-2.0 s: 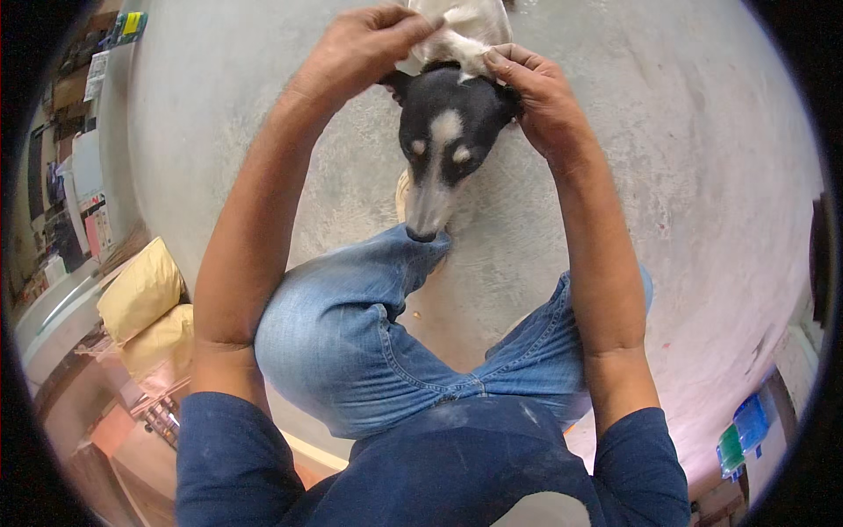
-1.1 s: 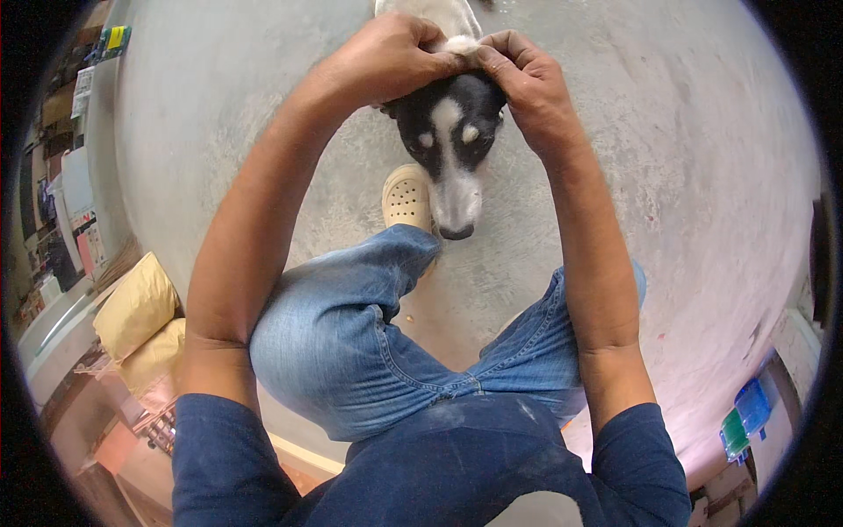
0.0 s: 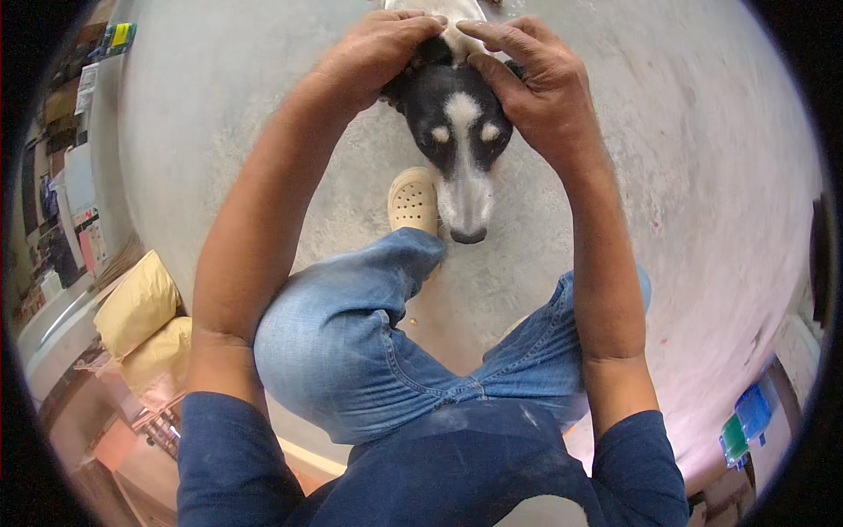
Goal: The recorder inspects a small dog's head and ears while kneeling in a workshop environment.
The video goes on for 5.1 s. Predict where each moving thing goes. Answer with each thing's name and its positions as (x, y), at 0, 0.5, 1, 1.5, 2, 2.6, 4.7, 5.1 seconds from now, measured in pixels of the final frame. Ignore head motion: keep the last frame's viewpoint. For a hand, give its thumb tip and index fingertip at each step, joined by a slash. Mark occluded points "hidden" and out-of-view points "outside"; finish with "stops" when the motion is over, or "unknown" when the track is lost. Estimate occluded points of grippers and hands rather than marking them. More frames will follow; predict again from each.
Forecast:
black and white dog: (456, 92) (455, 90) (457, 91) (457, 92) (456, 92) (470, 93) (440, 5) (433, 2)
left hand: (435, 26)/(442, 39) (442, 23)/(450, 37) (445, 21)/(452, 32) (437, 19)/(446, 28) (444, 10)/(454, 22) (450, 9)/(457, 26) outside (294, 115)/(292, 128)
right hand: (482, 56)/(473, 30) (481, 70)/(466, 54) (492, 73)/(467, 53) (496, 64)/(473, 45) (489, 61)/(479, 44) (489, 52)/(484, 54) unknown

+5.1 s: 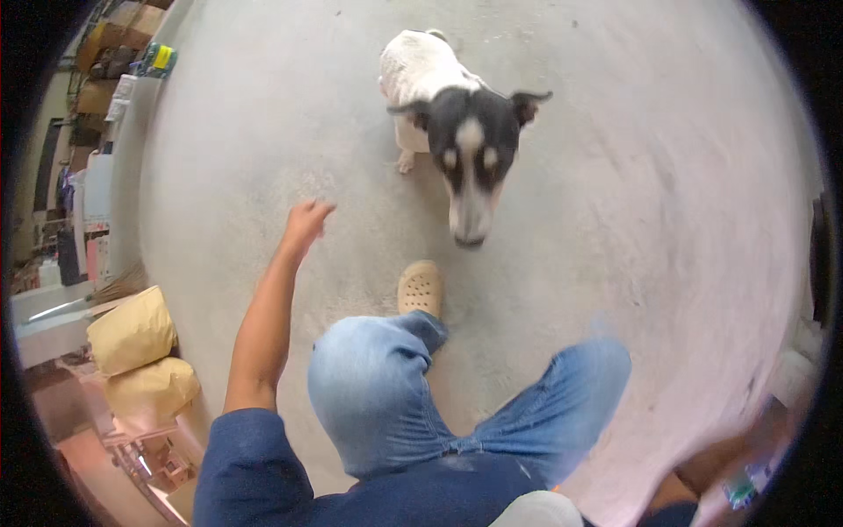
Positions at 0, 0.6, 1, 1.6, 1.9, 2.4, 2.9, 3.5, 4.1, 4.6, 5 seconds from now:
black and white dog: (445, 105) (445, 105) (414, 137) (409, 142) (418, 135) (408, 134) (412, 131) (438, 137) (438, 153) (450, 159) (446, 145)
left hand: (318, 196)/(314, 208) (397, 82)/(367, 66) (419, 145)/(387, 120) (380, 140)/(372, 154) (407, 43)/(397, 28) (405, 87)/(402, 70) (410, 105)/(407, 84) (418, 102)/(418, 89) (421, 63)/(400, 73) (416, 83)/(416, 87) (398, 81)/(396, 69)
right hand: (737, 257)/(734, 240) (561, 230)/(572, 233) (443, 120)/(455, 122) (440, 180)/(443, 176) (431, 188)/(436, 178) (412, 187)/(434, 168) (419, 176)/(430, 155) (414, 66)/(410, 58) (425, 82)/(419, 70) (430, 86)/(429, 70) (421, 81)/(416, 69)

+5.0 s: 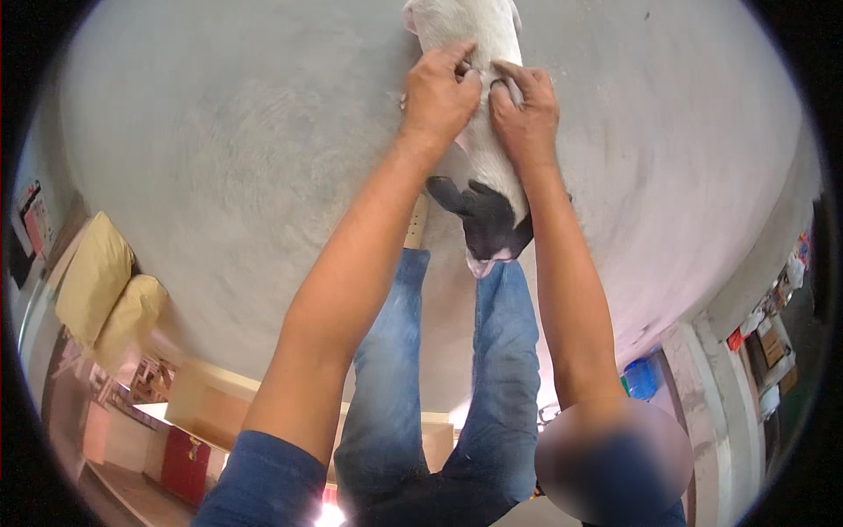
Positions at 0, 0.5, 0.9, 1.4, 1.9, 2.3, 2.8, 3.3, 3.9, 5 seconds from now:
black and white dog: (479, 112) (487, 122) (494, 129) (495, 131) (499, 132) (505, 138) (509, 138) (503, 138) (498, 137) (504, 122)
left hand: (472, 69)/(470, 43) (486, 75)/(475, 56) (497, 93)/(473, 64) (489, 102)/(488, 80) (492, 108)/(472, 76) (497, 116)/(476, 78) (505, 113)/(495, 75) (493, 106)/(496, 87) (487, 112)/(465, 76) (499, 117)/(486, 79)
right hand: (500, 85)/(497, 62) (497, 115)/(497, 97) (516, 112)/(514, 99) (506, 99)/(505, 86) (514, 96)/(513, 84) (518, 85)/(517, 81) (523, 90)/(522, 78) (571, 76)/(573, 75) (568, 117)/(563, 103) (508, 84)/(514, 79)

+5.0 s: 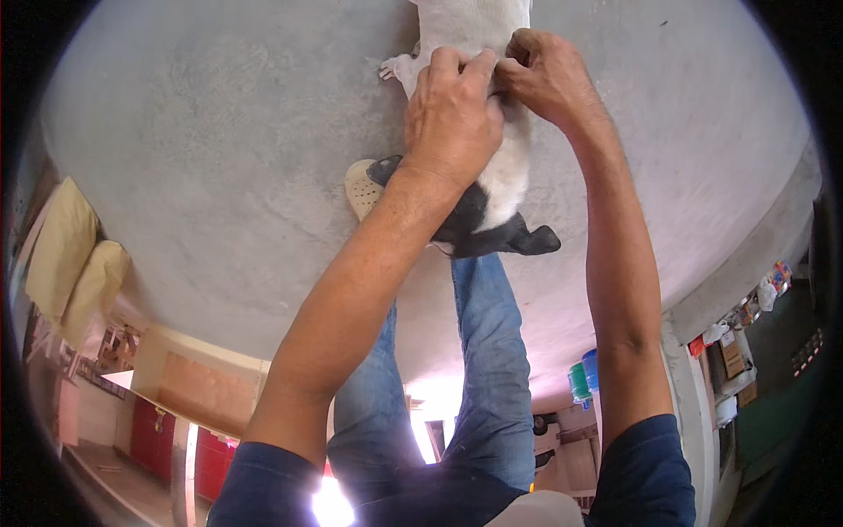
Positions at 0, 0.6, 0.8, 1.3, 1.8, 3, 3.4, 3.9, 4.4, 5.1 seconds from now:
black and white dog: (498, 105) (439, 110) (405, 85) (376, 30) (372, 16) (389, 28) (438, 60) (476, 28) stops
left hand: (494, 101)/(487, 57) (484, 61)/(476, 25) (472, 19)/outside outside outside (440, 44)/(410, 9) (441, 180)/(426, 165) (323, 299)/(306, 280) (479, 288)/(456, 254) (551, 325)/(539, 302)
right hand: (510, 66)/(516, 61) (592, 213)/(591, 218) (581, 237)/(580, 241) (560, 232)/(557, 235) (557, 236)/(554, 232) (500, 255)/(497, 251) (506, 297)/(504, 290) (506, 366)/(503, 363) (539, 367)/(534, 363) (443, 390)/(432, 388)

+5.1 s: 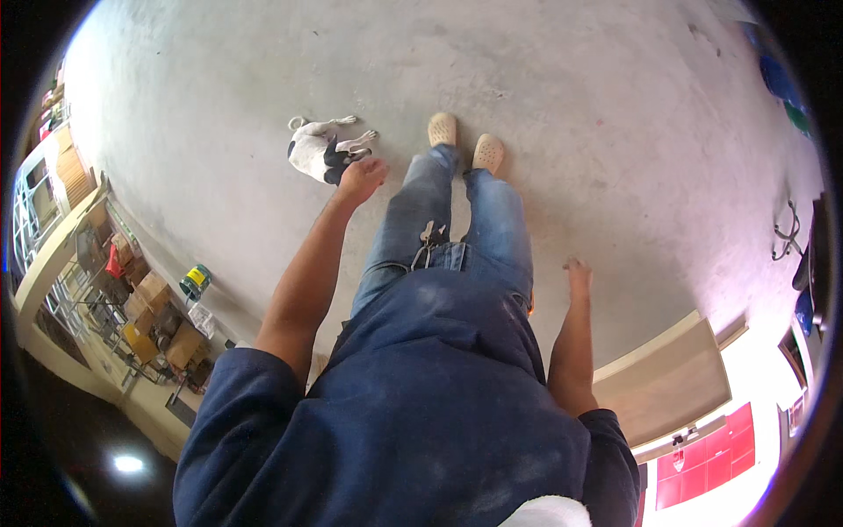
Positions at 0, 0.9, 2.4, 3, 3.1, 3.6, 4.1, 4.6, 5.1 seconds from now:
left hand: (387, 167)/(385, 167) (381, 156)/(381, 156) (494, 206)/(488, 205) (432, 252)/(430, 248) (416, 254)/(416, 251) (320, 252)/(326, 248) (347, 269)/(354, 266) (356, 255)/(362, 250) (361, 239)/(364, 234)
right hand: (571, 257)/(567, 265) (565, 274)/(563, 276) (691, 270)/(685, 273) (672, 183)/(672, 191) (668, 165)/(668, 173) (553, 125)/(564, 134) (528, 94)/(542, 98) (591, 178)/(601, 183) (619, 212)/(622, 220)

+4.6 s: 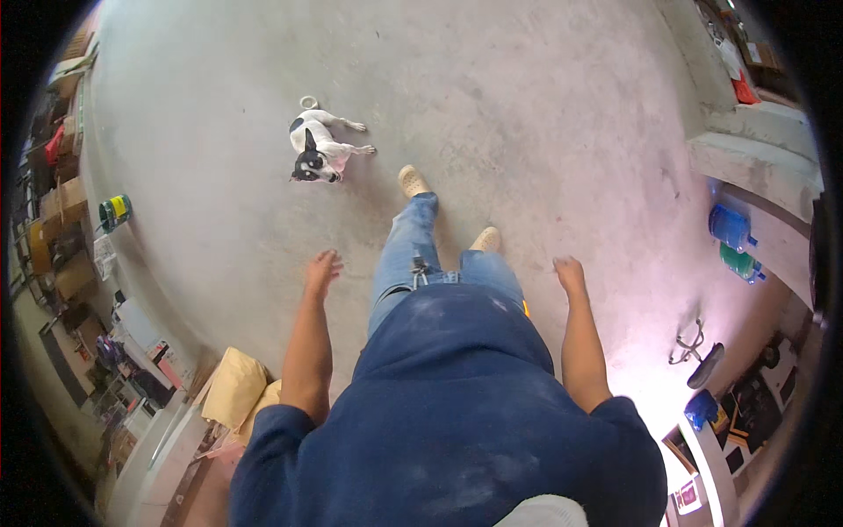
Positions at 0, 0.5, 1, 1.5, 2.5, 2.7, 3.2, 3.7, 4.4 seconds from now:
left hand: (332, 251)/(334, 249) (349, 238)/(348, 235) (277, 175)/(279, 176) (299, 134)/(302, 137) (506, 102)/(495, 99) (571, 179)/(565, 172) (665, 313)/(664, 307) (663, 361)/(663, 356) (691, 372)/(690, 371)
right hand: (555, 258)/(559, 265) (560, 292)/(559, 298) (529, 132)/(536, 144) (540, 204)/(543, 213) (518, 363)/(513, 361) (539, 376)/(534, 371) (520, 365)/(513, 365) (573, 395)/(569, 393) (616, 418)/(612, 416)

